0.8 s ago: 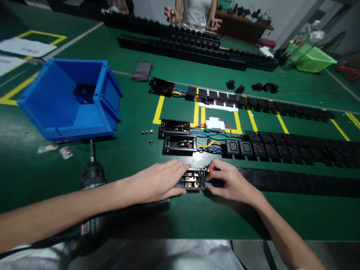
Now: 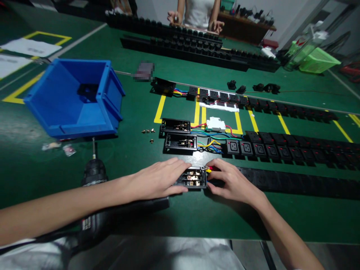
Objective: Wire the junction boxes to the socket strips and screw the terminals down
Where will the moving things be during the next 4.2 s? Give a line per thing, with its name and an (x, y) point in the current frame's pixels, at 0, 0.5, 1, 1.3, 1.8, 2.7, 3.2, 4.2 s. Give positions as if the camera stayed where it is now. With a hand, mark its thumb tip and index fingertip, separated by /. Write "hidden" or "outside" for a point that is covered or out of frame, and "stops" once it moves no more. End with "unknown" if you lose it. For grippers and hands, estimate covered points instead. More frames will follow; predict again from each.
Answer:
left hand: (188, 190)/(193, 167) (187, 190)/(192, 167) (188, 190)/(192, 168) (187, 189)/(193, 167) (188, 189)/(194, 167) (188, 189)/(195, 167) (187, 189)/(195, 167) (154, 143)/(151, 143)

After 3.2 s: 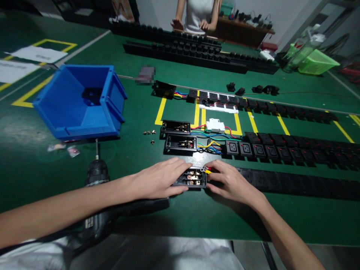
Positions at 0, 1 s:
left hand: (187, 189)/(195, 167) (155, 144)/(152, 144)

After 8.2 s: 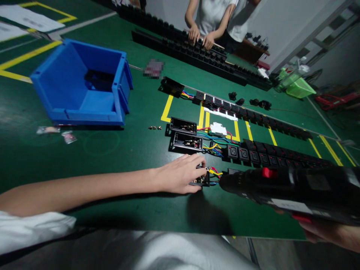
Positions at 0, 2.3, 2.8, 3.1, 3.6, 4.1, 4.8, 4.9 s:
black cordless screwdriver: hidden hidden hidden hidden (182, 226) (159, 209) (162, 203) (162, 203)
left hand: (201, 187)/(204, 178) (200, 187)/(203, 176) (202, 188)/(209, 169) (203, 189)/(210, 168) (203, 189)/(216, 170) stops

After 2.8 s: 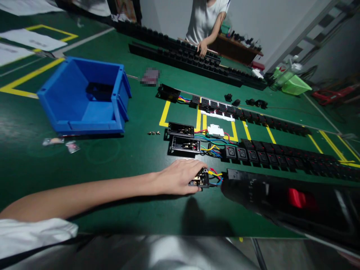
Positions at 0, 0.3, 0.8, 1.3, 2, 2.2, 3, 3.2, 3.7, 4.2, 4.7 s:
black cordless screwdriver: hidden hidden (182, 228) (159, 212) (163, 206) stops

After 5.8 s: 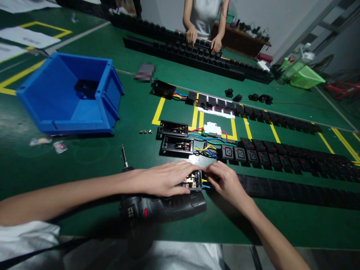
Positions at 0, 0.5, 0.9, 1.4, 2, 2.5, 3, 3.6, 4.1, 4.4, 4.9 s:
left hand: (191, 193)/(203, 172) (191, 192)/(202, 172) (191, 192)/(201, 172) (192, 194)/(197, 173) (193, 192)/(199, 172) (192, 191)/(199, 170) stops
right hand: (210, 175)/(205, 174) (210, 175)/(205, 174) (208, 178)/(203, 177) (207, 181)/(206, 179) (207, 183)/(204, 180) (207, 181)/(207, 177) (208, 183)/(204, 179) (207, 182)/(206, 179) (208, 182)/(207, 179) (207, 182)/(207, 180) (209, 177)/(207, 177)

